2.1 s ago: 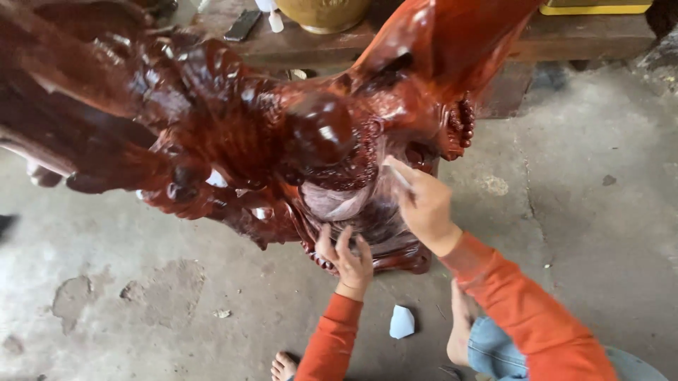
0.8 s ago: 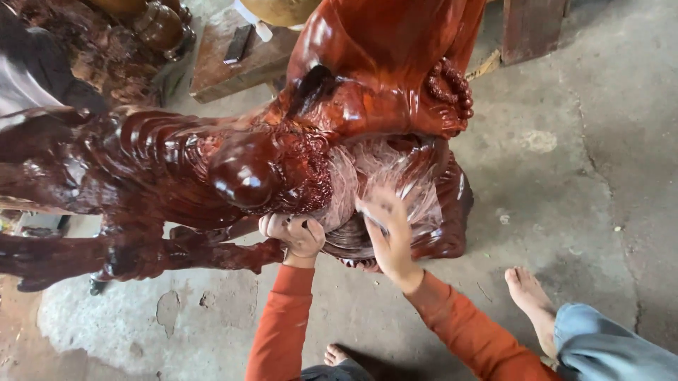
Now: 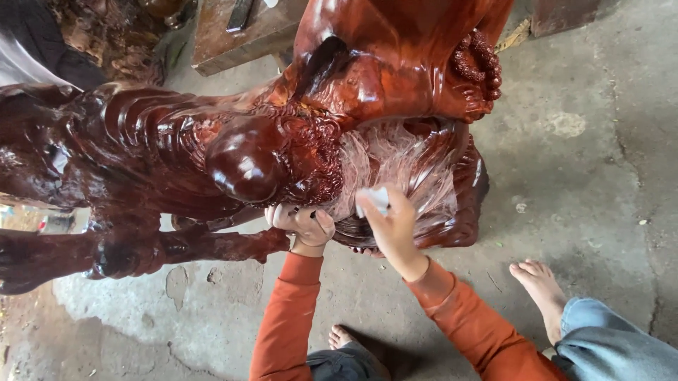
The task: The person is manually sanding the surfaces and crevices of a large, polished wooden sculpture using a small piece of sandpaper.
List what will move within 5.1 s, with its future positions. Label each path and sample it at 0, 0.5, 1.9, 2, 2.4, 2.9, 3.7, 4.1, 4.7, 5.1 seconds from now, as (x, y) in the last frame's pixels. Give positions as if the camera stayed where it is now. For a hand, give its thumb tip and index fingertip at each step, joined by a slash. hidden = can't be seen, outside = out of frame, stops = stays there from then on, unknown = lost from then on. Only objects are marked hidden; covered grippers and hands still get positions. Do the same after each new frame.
small folded pale sandpaper piece: (372, 201) (367, 222) (372, 213) (372, 219) (372, 217) (373, 208) (384, 199) (381, 186) (387, 208) (381, 217)
left hand: (306, 219)/(302, 221) (304, 205)/(302, 207) (303, 215)/(298, 214) (303, 215)/(296, 213) (303, 213)/(295, 213) (305, 213)/(295, 214) (314, 213)/(302, 210) (316, 211)/(304, 207) (318, 228)/(308, 222) (320, 213)/(308, 206)
right hand: (355, 199)/(361, 198) (350, 214)/(353, 216) (359, 207)/(364, 216) (360, 207)/(364, 215) (357, 205)/(364, 209) (355, 194)/(363, 201) (369, 192)/(375, 194) (369, 178)/(370, 178) (379, 199)/(380, 206) (365, 203)/(373, 209)

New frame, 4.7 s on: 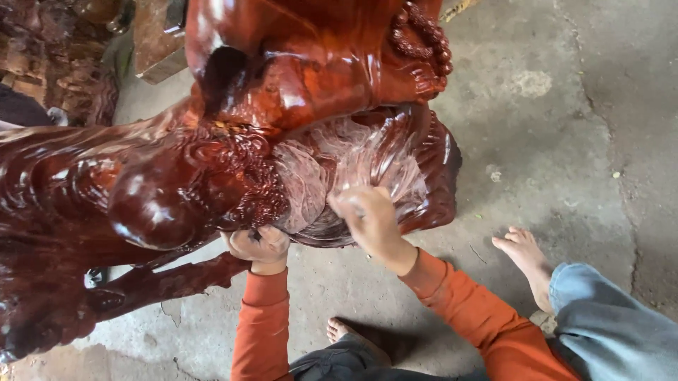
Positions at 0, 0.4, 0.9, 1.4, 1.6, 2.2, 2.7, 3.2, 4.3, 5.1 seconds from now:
small folded pale sandpaper piece: (347, 207) (342, 219) (346, 210) (355, 163) (356, 186) (349, 202) (356, 166) (350, 162) (344, 156) (340, 156)
left hand: (282, 238)/(272, 232) (281, 223)/(269, 217) (282, 223)/(269, 218) (279, 223)/(275, 219) (279, 221)/(276, 218) (277, 225)/(275, 221) (276, 225)/(273, 220) (278, 222)/(272, 218) (275, 225)/(268, 223) (277, 228)/(265, 229)
right hand: (338, 200)/(340, 207) (323, 207)/(333, 211) (328, 200)/(339, 202) (340, 167)/(356, 169) (341, 189)/(349, 187) (330, 196)/(337, 190) (347, 173)/(354, 173) (343, 168)/(351, 163) (336, 159)/(347, 158) (331, 163)/(335, 159)

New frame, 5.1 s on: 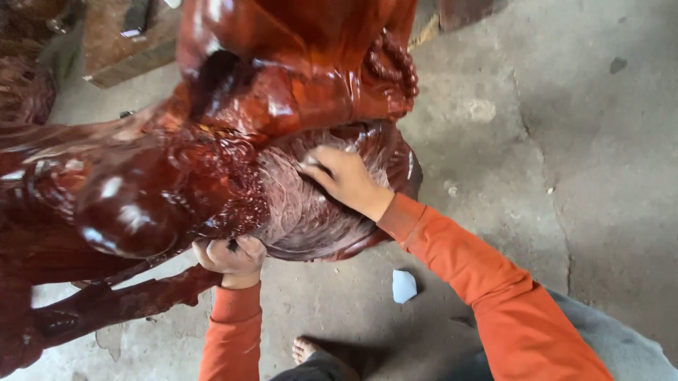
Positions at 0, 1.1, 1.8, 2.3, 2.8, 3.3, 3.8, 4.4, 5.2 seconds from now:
small folded pale sandpaper piece: (310, 164) (311, 180) (314, 179) (318, 180) (304, 191) (327, 194) (321, 197) (310, 184) (317, 184)
left hand: (244, 235)/(231, 238) (244, 230)/(231, 229) (245, 229)/(236, 227) (248, 230)/(240, 224) stops
right hand: (301, 171)/(306, 167) (295, 190)/(308, 189) (300, 186)/(309, 185) (302, 185)/(309, 177) (286, 200)/(293, 202) (327, 207)/(316, 196) (312, 197)/(323, 187) (288, 184)/(295, 188) (297, 186)/(305, 186)

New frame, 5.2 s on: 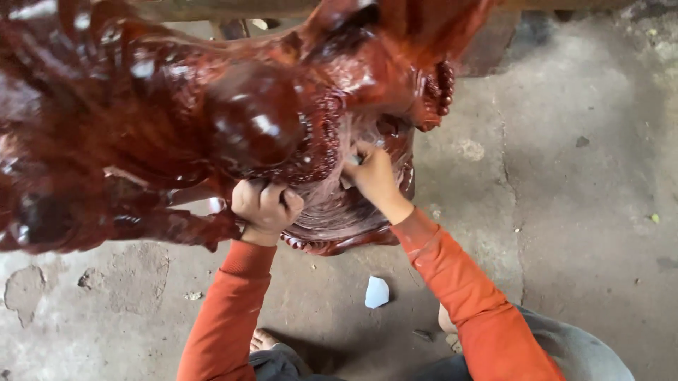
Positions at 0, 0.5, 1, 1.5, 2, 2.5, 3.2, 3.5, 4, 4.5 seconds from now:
small folded pale sandpaper piece: (354, 165) (350, 175) (347, 175) (346, 163) (348, 163) (354, 170) (364, 185) (347, 202) (343, 203) hidden
right hand: (334, 163)/(341, 164) (342, 170)/(348, 174) (337, 175)/(343, 177) (336, 163)/(340, 165) (339, 163)/(344, 165) (341, 167)/(342, 167) (351, 184)/(355, 187) (340, 196)/(347, 198) (339, 204)/(343, 206) (338, 207)/(343, 207)

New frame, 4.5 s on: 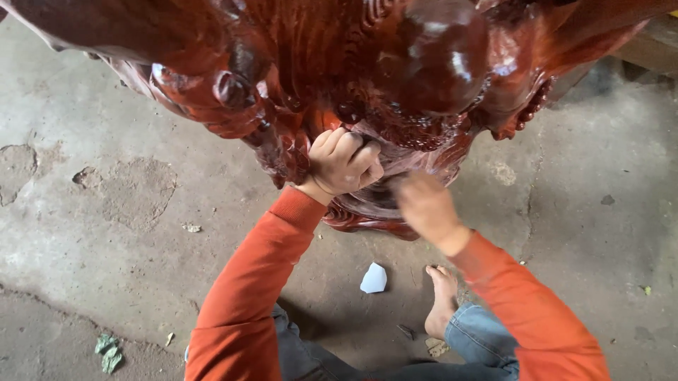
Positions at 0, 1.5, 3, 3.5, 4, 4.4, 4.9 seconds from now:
small folded pale sandpaper piece: hidden (393, 193) (400, 185) (460, 173) (431, 164) (442, 148) (427, 161)
right hand: (392, 186)/(396, 188) (394, 197)/(391, 190) (401, 185)/(391, 178) (450, 164)/(449, 162) (423, 155)/(425, 163) (433, 141)/(433, 150) (425, 152)/(423, 162)

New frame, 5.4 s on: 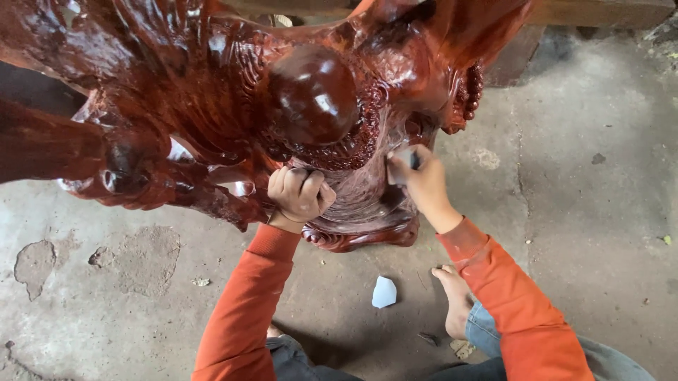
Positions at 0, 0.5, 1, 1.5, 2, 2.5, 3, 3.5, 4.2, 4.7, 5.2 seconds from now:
small folded pale sandpaper piece: (402, 166) (391, 154) (387, 150) (385, 161) (397, 147) (394, 149) (392, 149) (394, 160) (395, 162) (389, 180) (385, 190)
right hand: (396, 158)/(400, 161) (374, 153)/(387, 160) (374, 148)/(388, 155) (381, 152)/(390, 159) (388, 133)/(394, 138) (385, 133)/(391, 139) (385, 133)/(394, 141) (386, 152)/(398, 160) (390, 158)/(394, 163) (384, 171)/(392, 178) (379, 184)/(386, 187)

